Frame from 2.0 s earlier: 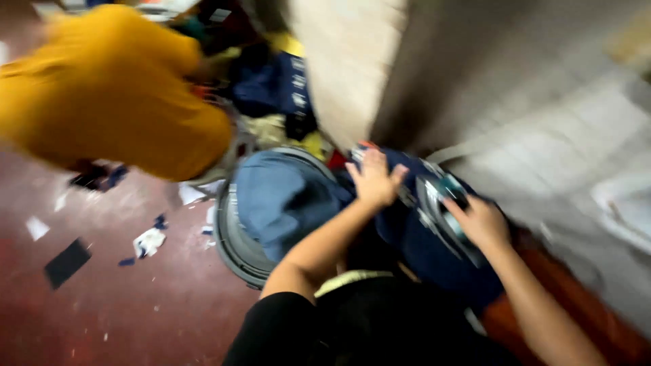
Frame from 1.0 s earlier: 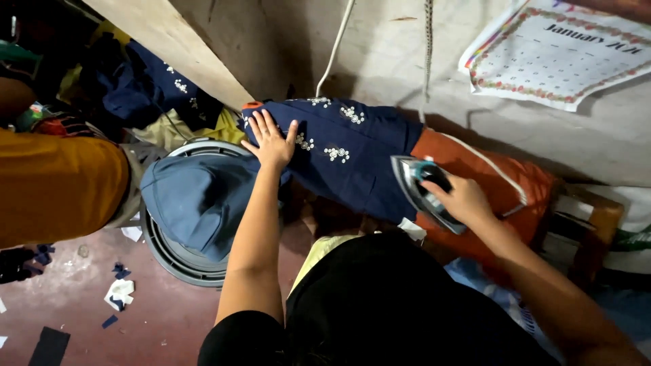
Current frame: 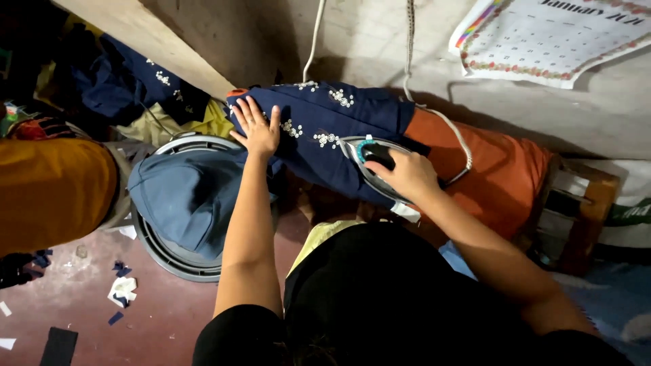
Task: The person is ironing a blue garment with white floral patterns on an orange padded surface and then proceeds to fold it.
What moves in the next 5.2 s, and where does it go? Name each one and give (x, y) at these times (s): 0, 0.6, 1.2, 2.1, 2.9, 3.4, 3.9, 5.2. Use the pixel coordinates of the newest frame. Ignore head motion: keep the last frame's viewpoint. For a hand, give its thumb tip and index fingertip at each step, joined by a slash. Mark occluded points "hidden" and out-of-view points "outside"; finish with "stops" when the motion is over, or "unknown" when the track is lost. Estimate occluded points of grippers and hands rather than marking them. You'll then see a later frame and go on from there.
teal and black clothes iron: (378, 166) (345, 131) (414, 165) (588, 236) (576, 225) stops
navy garment with white flowers: (325, 137) (320, 139) (327, 138) (323, 145) (240, 161) (389, 170) (371, 157) (324, 145)
left hand: (277, 106)/(250, 97) (266, 101)/(243, 92) (263, 96)/(243, 84) (226, 122)/(221, 132) (79, 239)/(148, 113) (305, 191)/(327, 195) (297, 182)/(322, 162) (327, 204)/(324, 204)
right hand: (371, 166)/(396, 167) (329, 131)/(357, 134) (414, 156)/(426, 155) (587, 202)/(607, 229) (594, 183)/(619, 184) (493, 156)/(490, 135) (513, 103)/(504, 89) (421, 175)/(420, 168)

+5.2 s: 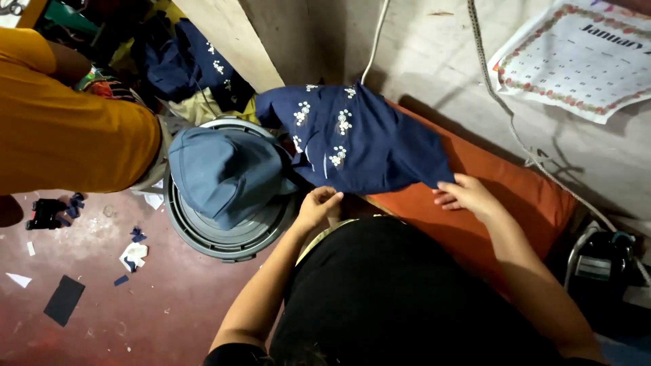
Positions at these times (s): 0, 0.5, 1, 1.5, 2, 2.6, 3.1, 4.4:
navy garment with white flowers: (351, 140) (363, 102) (350, 147) (344, 137) (354, 94) (352, 128) (342, 134) (318, 128)
left hand: (344, 196)/(340, 197) (321, 146)/(319, 152) (328, 211)/(322, 212) (323, 184)/(323, 180) (318, 127)/(315, 117) (306, 133)/(296, 139) (305, 152)/(293, 165) (337, 98)/(338, 90)
right hand: (439, 183)/(440, 178) (468, 96)/(473, 91) (429, 166)/(442, 158) (401, 123)/(412, 118) (463, 91)/(462, 92) (438, 163)/(446, 164) (440, 167)/(447, 168) (402, 119)/(381, 120)

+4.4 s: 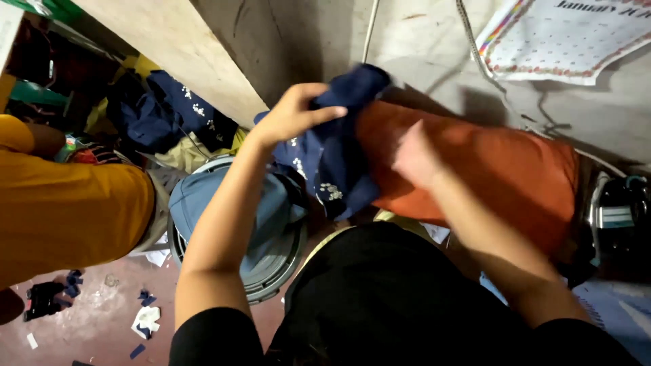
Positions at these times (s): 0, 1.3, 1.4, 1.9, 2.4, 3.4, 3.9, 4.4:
navy garment with white flowers: (331, 147) (413, 169) (412, 169) (413, 173) (411, 172) (402, 193) (450, 166) (469, 91)
left hand: (344, 115)/(342, 107) (391, 137)/(380, 133) (386, 142)/(377, 135) (387, 150)/(375, 144) (373, 144)/(361, 142) (424, 184)/(425, 172) (457, 144)/(454, 149) outside
right hand: (405, 121)/(384, 126) (450, 209)/(458, 190) (438, 208)/(452, 192) (445, 164)/(453, 157) (445, 167)/(450, 163) (442, 207)/(444, 198) (492, 195)/(508, 178) (407, 213)/(408, 176)

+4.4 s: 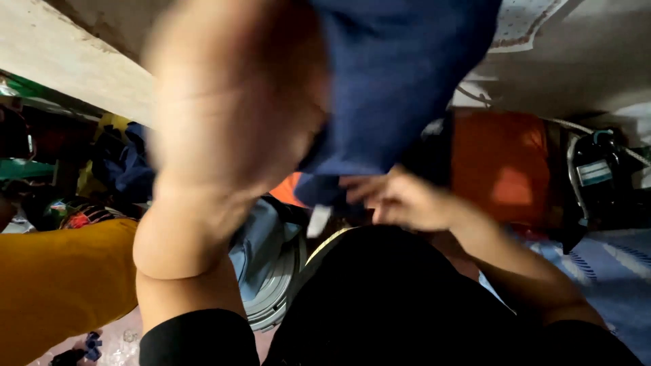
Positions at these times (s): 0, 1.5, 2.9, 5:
teal and black clothes iron: (595, 173) (595, 173) (595, 173) (509, 155)
navy garment with white flowers: (392, 97) (343, 157) (360, 155) (385, 146)
left hand: outside (316, 179)/(321, 186) (354, 194)/(356, 201) (367, 184)/(365, 187)
right hand: (380, 216)/(372, 180) (383, 149)/(394, 139) (404, 177)/(424, 132) (497, 135)/(494, 123)

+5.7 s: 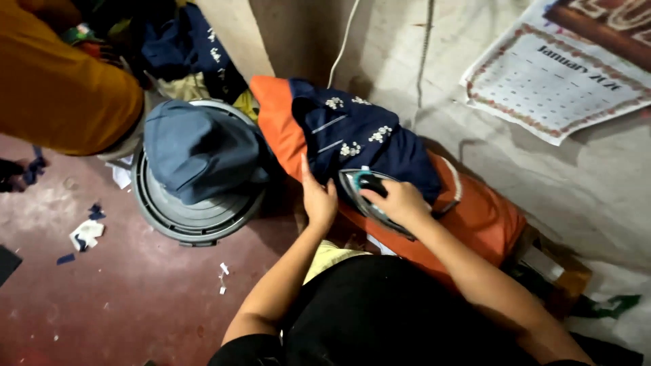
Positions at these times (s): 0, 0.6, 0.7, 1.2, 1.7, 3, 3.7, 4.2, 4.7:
teal and black clothes iron: (376, 201) (363, 200) (369, 204) (356, 187) (357, 188) (393, 207) (434, 204) (445, 207) (440, 201)
left hand: (332, 180)/(301, 154) (321, 176)/(316, 176) (320, 175)/(315, 176) (321, 173)/(318, 175) (318, 174)/(316, 176) (319, 172)/(317, 174) (322, 171)/(320, 172) (323, 170)/(320, 172) (322, 181)/(317, 180)
right hand: (363, 190)/(383, 196) (349, 195)/(370, 202) (359, 201)/(378, 205) (346, 178)/(367, 184) (346, 175)/(368, 186) (385, 200)/(403, 207) (429, 188)/(442, 201) (451, 188)/(460, 202) (452, 183)/(453, 199)

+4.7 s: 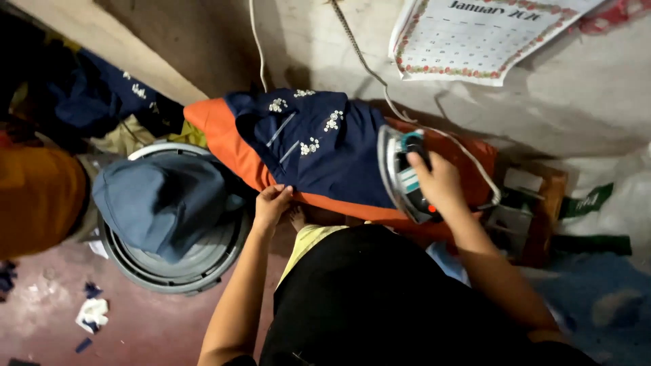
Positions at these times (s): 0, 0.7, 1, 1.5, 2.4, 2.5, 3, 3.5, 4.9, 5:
teal and black clothes iron: (407, 175) (395, 157) (392, 175) (398, 170) (386, 133) (390, 148) (388, 132) (336, 180) stops
left hand: (292, 189)/(288, 188) (289, 183)/(286, 182) (290, 184)/(286, 183) (291, 186)/(286, 184) (291, 185)/(287, 184) (291, 185)/(287, 186) (290, 184)/(286, 183) (287, 182)/(283, 184) (284, 189)/(275, 186) (284, 189)/(265, 178)
right hand: (412, 153)/(419, 165) (402, 129)/(408, 147) (397, 152)/(408, 169) (405, 142)/(412, 160) (384, 101)/(393, 121) (390, 115)/(396, 132) (386, 100)/(397, 121) (316, 182)/(338, 183) (329, 178)/(351, 180) (324, 179)/(345, 178)

